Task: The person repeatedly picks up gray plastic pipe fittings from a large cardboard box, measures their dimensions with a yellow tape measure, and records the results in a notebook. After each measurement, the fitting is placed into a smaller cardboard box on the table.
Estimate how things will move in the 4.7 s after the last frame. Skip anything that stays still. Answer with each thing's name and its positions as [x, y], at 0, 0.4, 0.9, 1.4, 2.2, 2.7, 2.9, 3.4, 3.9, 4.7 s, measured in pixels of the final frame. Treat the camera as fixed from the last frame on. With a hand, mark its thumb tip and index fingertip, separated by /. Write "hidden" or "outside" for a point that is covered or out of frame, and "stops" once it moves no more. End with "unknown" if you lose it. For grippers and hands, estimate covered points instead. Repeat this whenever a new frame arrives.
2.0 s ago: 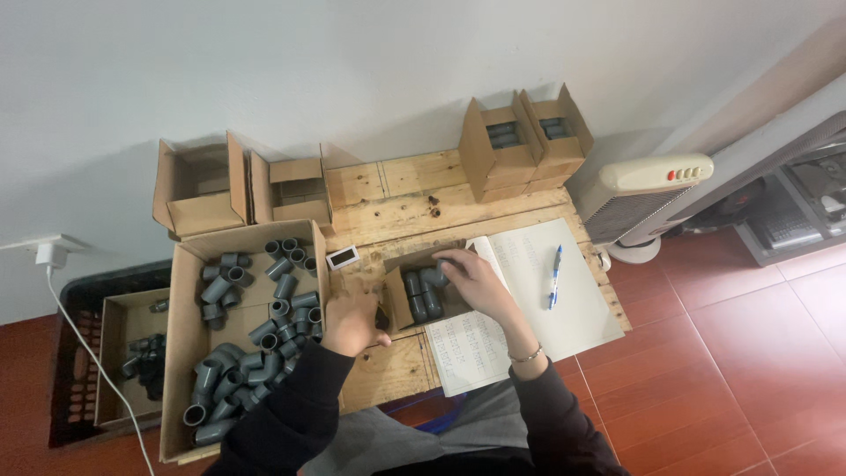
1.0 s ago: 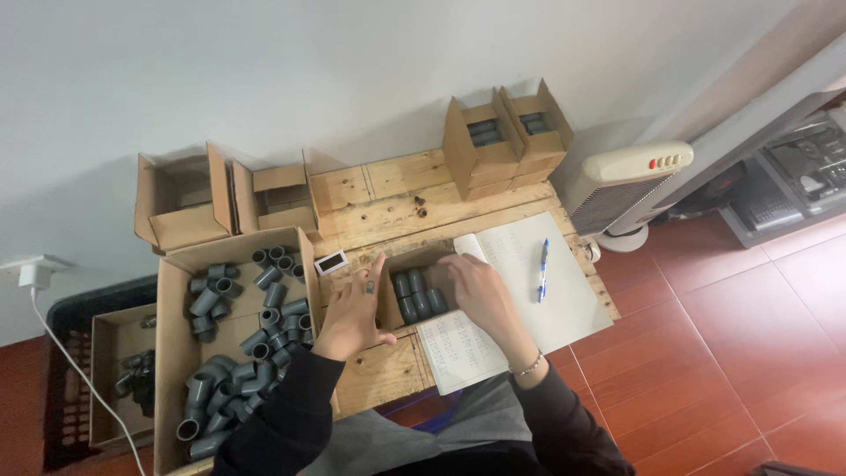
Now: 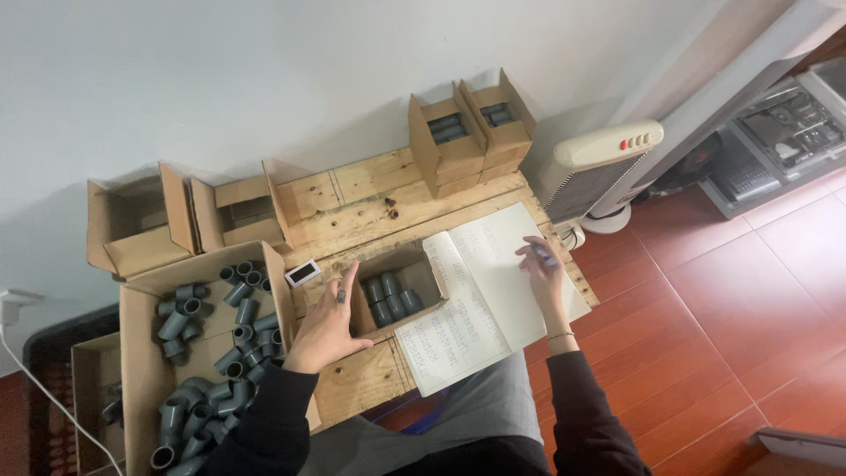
blue and white pen: [541, 253] [542, 250] [539, 250] [512, 264] [522, 269] stops
yellow and black tape measure: hidden hidden hidden hidden [330, 340] [330, 340] [330, 340] [330, 340] [330, 340] [341, 303]
gray pipe elbow fitting: hidden hidden hidden hidden hidden [212, 400] [216, 398] [227, 393] [336, 301] [378, 241]
left hand: [369, 346]/[355, 261] [369, 345]/[355, 262] [368, 347]/[356, 263] [368, 349]/[354, 266] [261, 353]/[258, 323] [216, 402]/[218, 394] [231, 407]/[230, 405] [238, 396]/[218, 410] [346, 296]/[335, 305] [358, 332]/[344, 304]
right hand: [526, 251]/[523, 239] [518, 249]/[518, 248] [518, 251]/[515, 252] [525, 251]/[512, 241] [535, 255]/[516, 248] [538, 249]/[519, 241] [519, 248]/[502, 245] [478, 257]/[461, 256] [342, 337]/[329, 290] [369, 254]/[369, 229]

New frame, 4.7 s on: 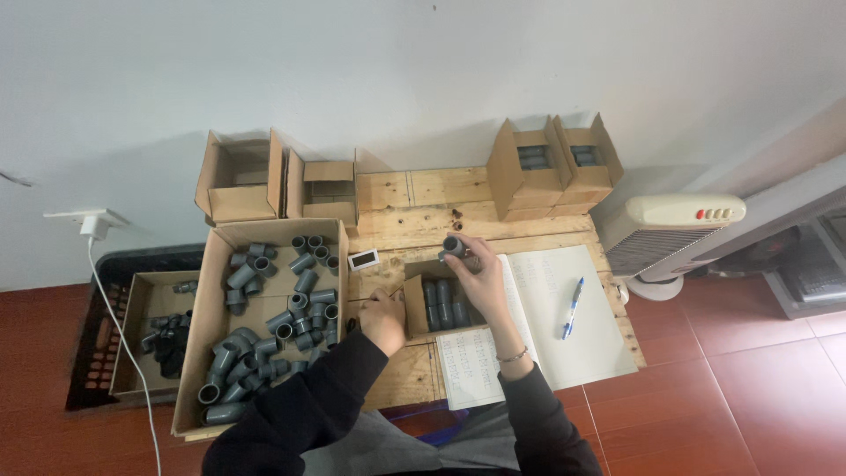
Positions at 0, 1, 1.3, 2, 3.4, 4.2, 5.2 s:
yellow and black tape measure: [389, 299] [427, 297] [428, 297] [429, 296] [430, 296] stops
gray pipe elbow fitting: [452, 249] [464, 252] [464, 251] [465, 251] [466, 247] [465, 248] [472, 243]
left hand: [397, 331]/[390, 301] [440, 316]/[438, 280] [439, 315]/[437, 282] [439, 316]/[437, 275] [438, 319]/[436, 275] [439, 321]/[438, 277] [440, 330]/[440, 284]
right hand: [440, 259]/[447, 235] [457, 261]/[460, 238] [458, 258]/[460, 236] [458, 258]/[461, 235] [467, 249]/[465, 235] [467, 250]/[463, 236] [477, 239]/[469, 229]

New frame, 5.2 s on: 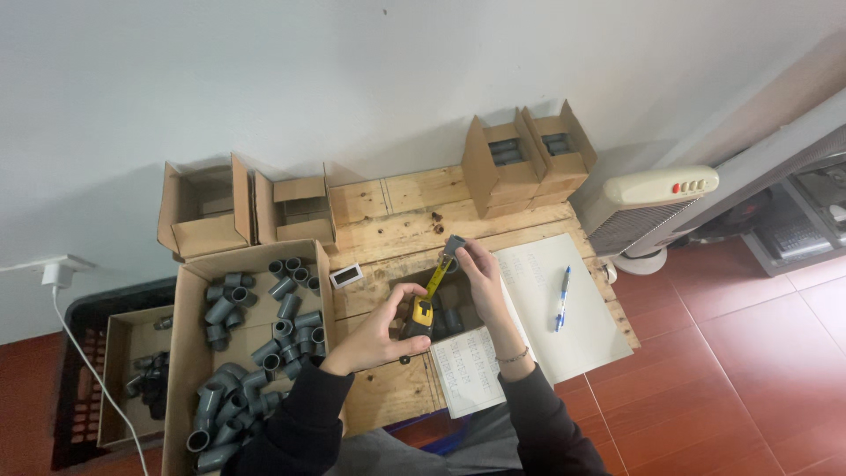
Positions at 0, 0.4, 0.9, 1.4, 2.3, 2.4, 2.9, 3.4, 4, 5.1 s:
gray pipe elbow fitting: [453, 250] [454, 252] [454, 252] [438, 260] [438, 263] [437, 263] [436, 262] [442, 256] [441, 257] [453, 262]
right hand: [458, 245]/[449, 236] [458, 248]/[450, 238] [456, 250]/[454, 243] [448, 258]/[440, 242] [449, 258]/[439, 247] [448, 256]/[438, 247] [449, 256]/[439, 248] [444, 264]/[445, 247] [441, 267]/[444, 248] [473, 257]/[453, 250]

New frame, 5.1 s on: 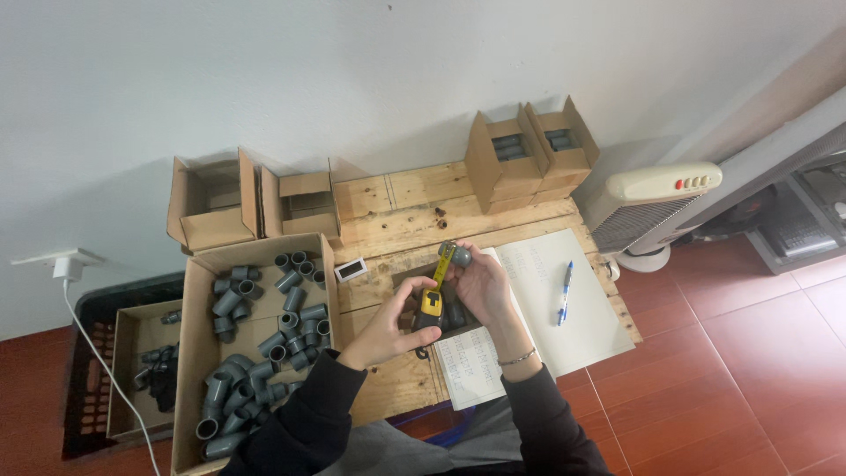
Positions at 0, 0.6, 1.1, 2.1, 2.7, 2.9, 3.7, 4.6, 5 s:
yellow and black tape measure: [428, 309] [435, 317] [436, 316] [431, 310] [432, 311] [432, 312] [405, 288] [389, 318] hidden
gray pipe elbow fitting: [457, 255] [462, 257] [462, 258] [444, 250] [446, 253] [445, 253] [455, 248] [449, 273] [449, 282]
left hand: [442, 336]/[435, 287] [446, 343]/[442, 292] [447, 341]/[442, 292] [444, 333]/[435, 283] [446, 333]/[437, 285] [446, 332]/[437, 285] [419, 305]/[409, 265] [398, 332]/[379, 307] [409, 358]/[378, 297]
right hand: [477, 250]/[458, 243] [480, 249]/[462, 244] [481, 251]/[462, 246] [459, 250]/[452, 243] [461, 251]/[453, 245] [461, 250]/[453, 245] [460, 255]/[459, 253] [448, 286]/[442, 260] [446, 292]/[457, 275]

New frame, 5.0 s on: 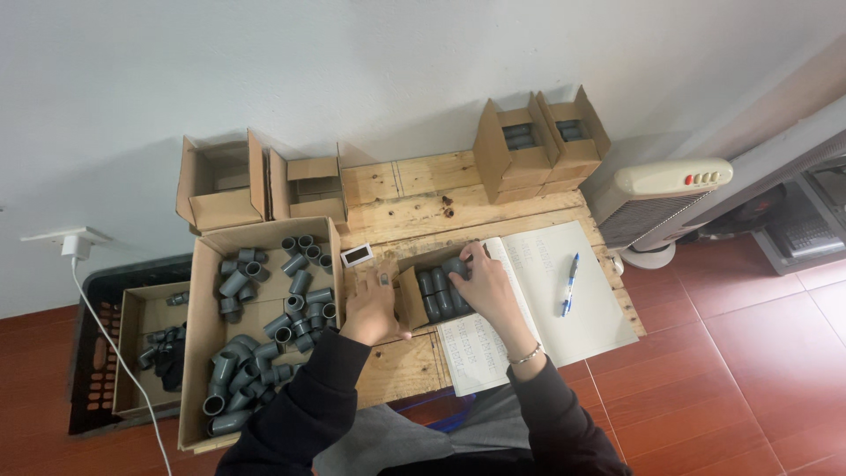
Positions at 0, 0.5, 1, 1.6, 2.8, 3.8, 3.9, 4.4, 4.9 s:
blue and white pen: [570, 284] [570, 284] [570, 284] [577, 281] [591, 271] [590, 274] [574, 274] [559, 288] [553, 288]
left hand: [413, 342]/[383, 281] [420, 341]/[397, 265] [415, 335]/[395, 262] [416, 333]/[397, 260] [416, 329]/[396, 262] [415, 329]/[396, 262] [415, 331]/[397, 263] [405, 330]/[386, 261] [248, 333]/[247, 313]
right hand: [451, 278]/[462, 261] [458, 279]/[457, 269] [458, 270]/[456, 264] [570, 278]/[571, 255] [566, 265]/[565, 269] [573, 265]/[577, 259] [565, 267]/[570, 256] [578, 281]/[561, 264] [583, 281]/[573, 263]

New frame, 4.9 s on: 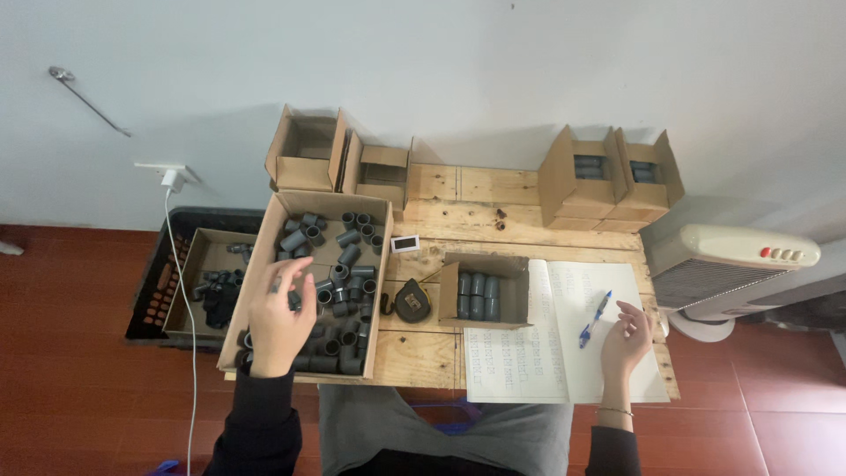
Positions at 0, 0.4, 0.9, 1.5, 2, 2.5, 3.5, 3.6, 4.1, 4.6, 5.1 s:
yellow and black tape measure: [412, 303] [412, 303] [412, 303] [412, 303] [412, 303] [412, 303] [412, 303] [412, 303] [412, 303] [416, 297] [456, 278]
gray pipe elbow fitting: hidden hidden hidden hidden hidden hidden [324, 280] [364, 281] [488, 289] [496, 258] [509, 254]
left hand: [306, 279]/[310, 261] [331, 294]/[333, 285] [337, 267]/[336, 260] [333, 283]/[333, 283] [336, 301]/[333, 295] [294, 304]/[293, 301] [321, 291]/[318, 269] [363, 293]/[363, 272] [436, 300]/[447, 269] [421, 318]/[412, 290] [476, 294]/[474, 253]
right hand: [626, 323]/[619, 303] [611, 308]/[602, 291] [547, 295]/[532, 287] [512, 288]/[495, 283] [513, 290]/[498, 284] [513, 291]/[499, 287] [510, 294]/[496, 285] [489, 301]/[475, 290] [477, 305]/[481, 276] [485, 266]/[492, 240] [498, 259]/[510, 240]

